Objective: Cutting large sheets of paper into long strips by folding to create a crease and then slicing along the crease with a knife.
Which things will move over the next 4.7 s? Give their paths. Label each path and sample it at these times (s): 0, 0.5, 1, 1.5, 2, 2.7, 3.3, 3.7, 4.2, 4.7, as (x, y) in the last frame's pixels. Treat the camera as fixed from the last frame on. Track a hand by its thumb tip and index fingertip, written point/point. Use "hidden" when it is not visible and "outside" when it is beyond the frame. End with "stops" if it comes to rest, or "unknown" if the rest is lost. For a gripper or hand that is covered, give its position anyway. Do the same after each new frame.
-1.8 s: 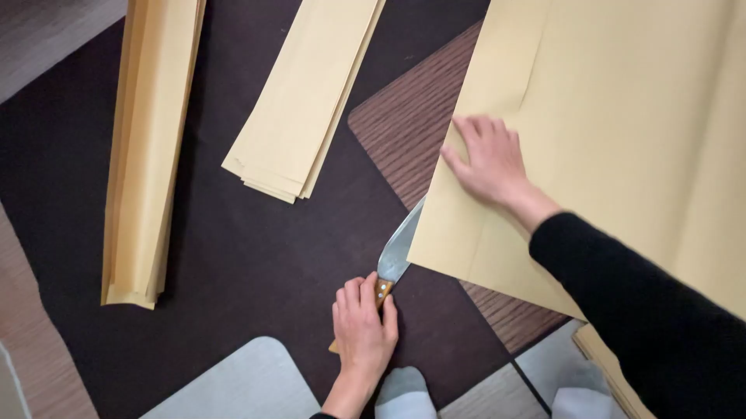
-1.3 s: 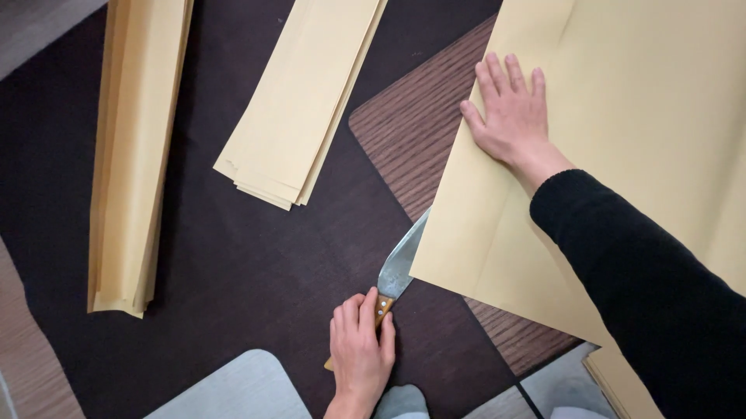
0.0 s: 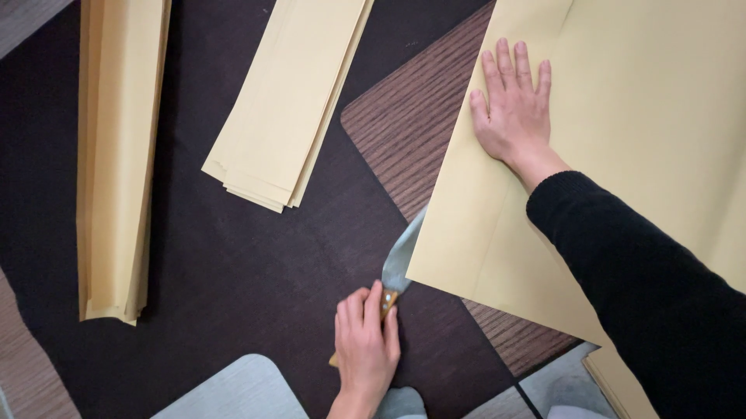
knife with wooden handle: (396, 272) (398, 267) (402, 247) (405, 229) (409, 210) (417, 187) (415, 186) (414, 190) (413, 194) (417, 182)
left hand: (392, 309)/(378, 283) (392, 303)/(379, 279) (395, 283)/(382, 259) (397, 267)/(384, 243) (400, 247)/(388, 222) (408, 226)/(394, 201) (469, 218)/(475, 198) (414, 213)/(386, 186) (407, 224)/(392, 205) (412, 211)/(396, 193)
right hand: (472, 91)/(486, 49) (474, 90)/(486, 49) (474, 90)/(487, 49) (476, 90)/(487, 50) (477, 90)/(487, 51) (471, 99)/(488, 59) (495, 36)/(509, 19) (494, 31)/outside stops

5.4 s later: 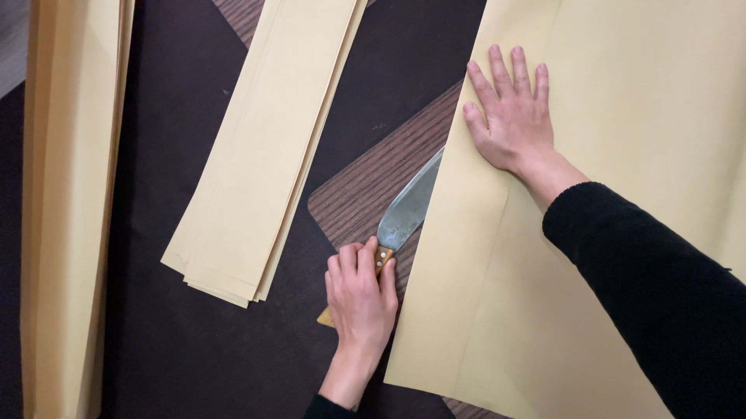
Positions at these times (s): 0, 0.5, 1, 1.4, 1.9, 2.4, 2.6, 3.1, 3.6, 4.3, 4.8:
knife with wooden handle: (394, 228) (399, 205) (403, 205) (405, 195) (415, 166) (420, 146) (420, 155) (425, 131) (431, 102) (441, 65) (449, 36)
left hand: (390, 260)/(374, 240) (393, 238)/(378, 219) (397, 238)/(382, 216) (398, 226)/(383, 206) (410, 203)/(393, 181) (415, 185)/(398, 162) (413, 193)/(398, 170) (419, 168)/(403, 147) (427, 141)/(410, 119) (435, 106)/(420, 83) (442, 79)/(425, 56)
right hand: (465, 104)/(470, 61) (467, 105)/(472, 60) (467, 104)/(482, 53) (466, 107)/(484, 54) (467, 111)/(483, 61) (466, 114)/(484, 61) (466, 114)/(484, 60) (464, 117)/(484, 62) (464, 119)/(483, 65) stops

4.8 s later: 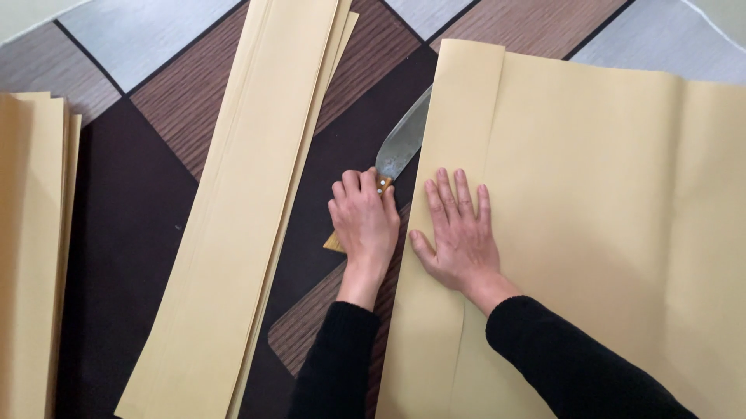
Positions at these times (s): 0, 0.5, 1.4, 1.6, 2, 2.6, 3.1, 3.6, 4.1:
knife with wooden handle: (394, 157) (398, 133) (361, 185) (335, 273) (326, 305) stops
long yellow paper strip: (434, 291) (434, 291) (434, 291) (434, 291) (427, 299) (432, 352) (321, 414) (205, 376) (222, 325)
left hand: (392, 193)/(374, 175) (396, 168)/(379, 149) (367, 221)/(343, 204) (341, 307)/(315, 286) outside outside outside outside (187, 380)/(133, 379)
right hand: (413, 235)/(426, 182) (412, 235)/(425, 183) (422, 231)/(434, 211) (421, 226)/(434, 217) (449, 283)/(451, 242) (453, 334)/(445, 323) (363, 308)/(367, 264) (276, 347)/(291, 299) (416, 392)/(414, 354)

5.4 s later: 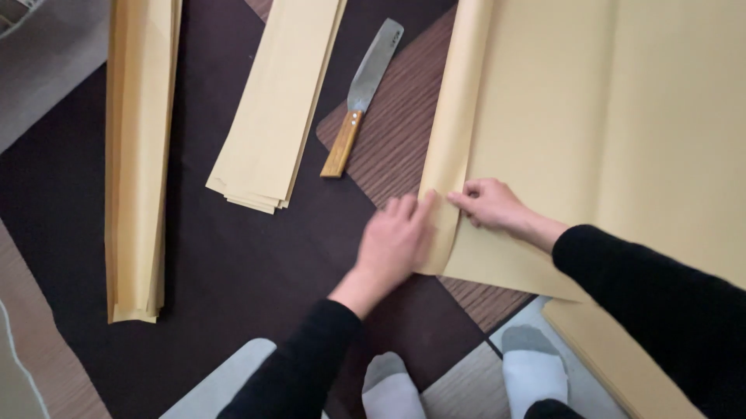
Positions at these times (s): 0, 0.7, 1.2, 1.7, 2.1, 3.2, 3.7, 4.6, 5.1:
large yellow paper sheet: (594, 134) (597, 160) stops
left hand: (424, 232)/(431, 196) (430, 248)/(438, 209) (428, 257)/(437, 214) (429, 258)/(438, 217) (430, 258)/(439, 216) (430, 260)/(438, 217) (430, 260)/(438, 217) (430, 261)/(436, 221) (427, 263)/(434, 224)
right hand: (450, 197)/(464, 211) (461, 231)/(482, 241) (471, 233)/(485, 242) (470, 234)/(485, 242) (470, 235)/(485, 242) (468, 246)/(485, 251) stops

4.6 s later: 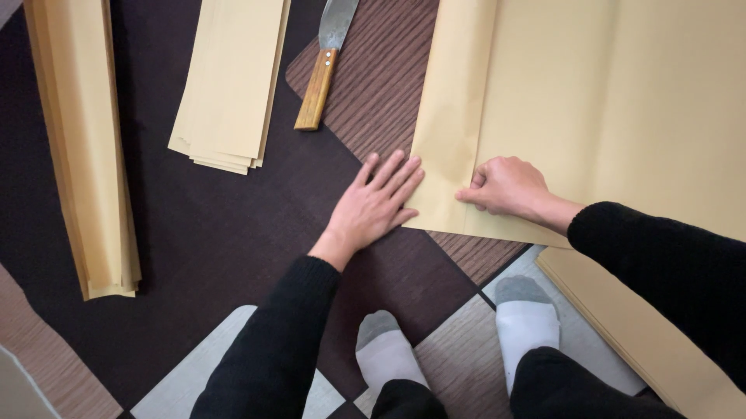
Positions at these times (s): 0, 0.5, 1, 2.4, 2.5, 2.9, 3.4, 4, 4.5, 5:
large yellow paper sheet: (594, 102) (594, 100) (589, 85) (589, 77) (588, 79) (587, 80) (596, 79) (587, 73) (587, 64) (595, 57)
left hand: (420, 214)/(426, 171) (418, 216)/(424, 175) (418, 216)/(424, 175) (415, 211)/(422, 173) (415, 196)/(422, 163) (403, 227)/(431, 193) (402, 271)/(417, 239) (414, 201)/(418, 156) stops
right hand: (456, 195)/(478, 203) (457, 196)/(476, 203) (427, 192)/(428, 173) (421, 139)/(410, 113) (421, 140)/(411, 113) (421, 141)/(411, 112) (424, 157)/(410, 126) (425, 145)/(408, 123) (426, 98)/(415, 71) (428, 127)/(411, 102)

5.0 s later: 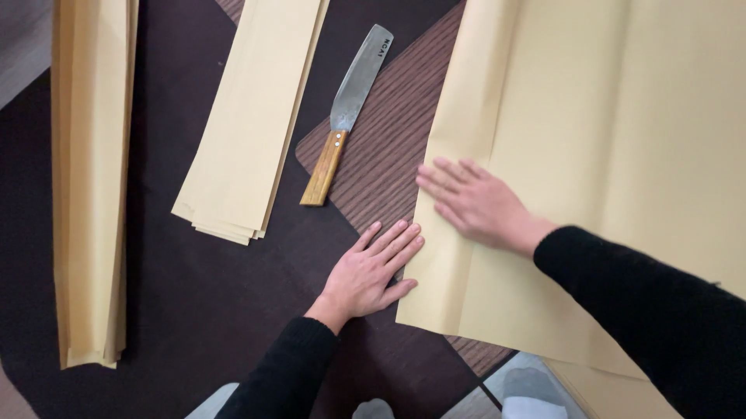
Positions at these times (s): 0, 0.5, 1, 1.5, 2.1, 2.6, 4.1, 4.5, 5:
large yellow paper sheet: (600, 163) (597, 156) (597, 150) (587, 124) (598, 102) (599, 111) (592, 98) (595, 95) (598, 85)
left hand: (418, 283)/(425, 238) (418, 285)/(425, 240) (438, 189)/(441, 148) stops
right hand: (434, 208)/(418, 182) (439, 144)/(430, 118) (439, 142)/(429, 116) (451, 148)/(434, 123) (457, 88)/(445, 67) (447, 114)/(440, 82) (430, 71)/(448, 34) (432, 50)/(452, 13) outside

